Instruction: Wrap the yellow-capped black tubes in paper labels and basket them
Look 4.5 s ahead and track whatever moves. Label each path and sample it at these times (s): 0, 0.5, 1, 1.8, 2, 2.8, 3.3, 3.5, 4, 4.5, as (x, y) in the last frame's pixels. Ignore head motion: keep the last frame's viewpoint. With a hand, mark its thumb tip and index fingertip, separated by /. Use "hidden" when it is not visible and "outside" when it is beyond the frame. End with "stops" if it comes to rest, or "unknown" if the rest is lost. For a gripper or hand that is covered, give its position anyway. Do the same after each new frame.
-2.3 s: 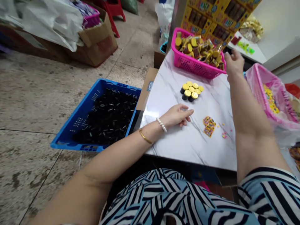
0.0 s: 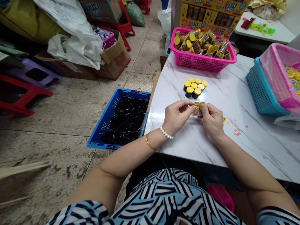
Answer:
yellow-capped black tube: (197, 93) (197, 93) (197, 93) (197, 93) (197, 93) (198, 101) (197, 105) (201, 99) (190, 104) (190, 107)
yellow printed label: (198, 109) (199, 108) (199, 107) (192, 107) (192, 105) (190, 101) (192, 104) (198, 98) (189, 103) (188, 105)
left hand: (196, 106)/(195, 105) (196, 103)/(194, 108) (198, 103)/(190, 107) (194, 105)/(193, 107) (192, 101)/(191, 104) (188, 99)/(189, 99) (190, 98)/(189, 102) (189, 96)/(186, 98) (198, 107)/(196, 101) (197, 105)/(193, 101)
right hand: (202, 104)/(199, 112) (204, 103)/(199, 112) (204, 104)/(200, 112) (195, 94)/(199, 93) (196, 94)/(200, 92) (201, 100)/(202, 99) (197, 107)/(201, 102) (202, 104)/(206, 97) (196, 111)/(197, 101) (197, 113)/(197, 102)

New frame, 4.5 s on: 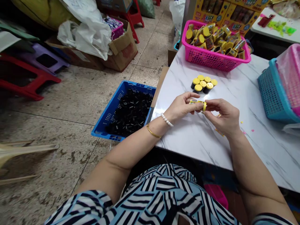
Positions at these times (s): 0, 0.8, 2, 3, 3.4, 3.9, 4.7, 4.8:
yellow-capped black tube: (198, 105) (197, 106) (193, 109) hidden hidden hidden hidden hidden
yellow printed label: hidden hidden hidden hidden (223, 126) (207, 102) (205, 105) (203, 106)
left hand: (206, 103)/(202, 99) (205, 107)/(201, 102) (203, 94)/(199, 110) (199, 91)/(199, 102) (207, 103)/(203, 110) (209, 106)/(204, 109) (204, 98)/(201, 106) (206, 101)/(201, 104)
right hand: (204, 112)/(205, 101) (202, 106)/(202, 105) (202, 111)/(204, 108) unknown

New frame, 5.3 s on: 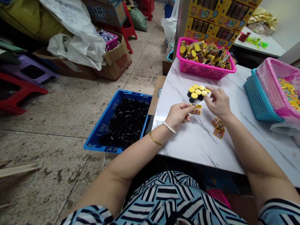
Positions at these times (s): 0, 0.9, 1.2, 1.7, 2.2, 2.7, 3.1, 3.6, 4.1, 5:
yellow-capped black tube: (203, 94) (208, 107) (206, 108) (205, 111) (209, 109) (205, 111) (199, 112) (199, 113) stops
left hand: (195, 106)/(195, 108) (194, 106)/(195, 106) (195, 105)/(196, 106) (195, 105)/(195, 107) (196, 102)/(194, 102) (202, 111)/(200, 109) (207, 116)/(203, 111) (204, 113)/(203, 110) (204, 109)/(201, 108) (202, 104)/(199, 112)
right hand: (205, 98)/(204, 92) (208, 108)/(210, 103) (205, 110)/(209, 105) (202, 115)/(206, 107) (205, 114)/(210, 106) (205, 118)/(209, 106) (202, 119)/(204, 112) (200, 120)/(204, 112) (201, 115)/(203, 110) (205, 115)/(209, 112)

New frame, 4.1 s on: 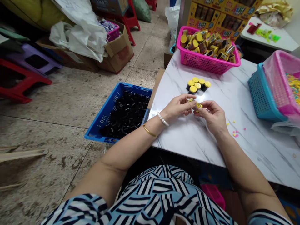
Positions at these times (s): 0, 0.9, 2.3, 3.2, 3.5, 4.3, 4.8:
yellow-capped black tube: (197, 106) (197, 108) (196, 109) (236, 35) hidden hidden hidden
yellow printed label: (195, 105) (196, 107) (195, 109) (235, 36) hidden hidden hidden
yellow printed label: hidden hidden hidden hidden hidden (196, 106) (198, 113)
left hand: (200, 102)/(197, 102) (198, 97)/(195, 106) (199, 99)/(193, 109) (194, 104)/(192, 105) (197, 107)/(194, 110) (198, 106)/(192, 112) (198, 105)/(194, 103)
right hand: (197, 109)/(200, 104) (201, 109)/(206, 106) (196, 113)/(197, 105) (237, 34)/(234, 42) (220, 120)/(221, 117) (200, 102)/(205, 97) (203, 106)/(204, 110)

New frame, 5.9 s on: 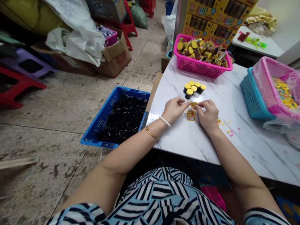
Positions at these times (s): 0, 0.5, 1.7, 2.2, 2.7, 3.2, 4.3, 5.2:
yellow-capped black tube: (202, 89) (202, 89) (202, 89) (202, 89) (202, 89) (202, 89) (201, 89) (219, 91)
yellow printed label: (194, 104) (197, 103) (199, 104) (200, 105) (199, 106) (198, 107) (190, 111) (208, 92)
left hand: (192, 102)/(187, 102) (194, 104)/(194, 103) (195, 104)/(193, 108) (192, 101)/(188, 99) (194, 106)/(193, 106) (195, 105)/(194, 105) (190, 103)/(190, 108) (205, 92)/(207, 91)
right hand: (197, 104)/(196, 106) (202, 104)/(201, 107) (199, 104)/(197, 108) (197, 106)/(198, 108) (194, 107)/(196, 108) (195, 108)/(195, 111) (201, 86)/(203, 79) (226, 88)/(221, 89)

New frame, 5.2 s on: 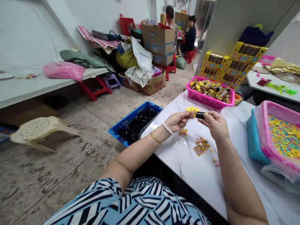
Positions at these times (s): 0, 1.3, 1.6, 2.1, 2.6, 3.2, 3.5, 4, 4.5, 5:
yellow-capped black tube: (201, 116) (205, 112) (198, 112) (189, 115) (187, 117) (191, 114) (212, 90) hidden hidden hidden
yellow-capped black tube: (195, 110) (195, 110) (195, 110) (195, 110) (195, 110) (195, 110) (195, 110) (195, 110) (202, 123) (200, 121)
yellow printed label: (192, 114) (203, 111) (197, 113) (190, 118) (190, 120) (193, 116) (213, 90) hidden hidden hidden
yellow printed label: (183, 133) (183, 133) (183, 133) (183, 133) (183, 133) (183, 133) (183, 133) (183, 133) (192, 132) (202, 130)
left hand: (191, 114)/(191, 114) (205, 107)/(206, 106) (202, 115)/(202, 113) (194, 109)/(194, 117) (196, 111)/(194, 121) (193, 110)/(193, 120) (190, 110)/(189, 111) (186, 106)/(185, 107) (199, 138)/(199, 139) (198, 128)/(196, 129)
right hand: (203, 114)/(204, 115) (209, 116)/(210, 109) (200, 117)/(202, 115) (195, 118)/(197, 118) (193, 118)/(196, 119) (195, 116)/(197, 112) (214, 91)/(217, 88) (201, 102)/(199, 101) (203, 126)/(203, 120) (210, 119)/(213, 117)

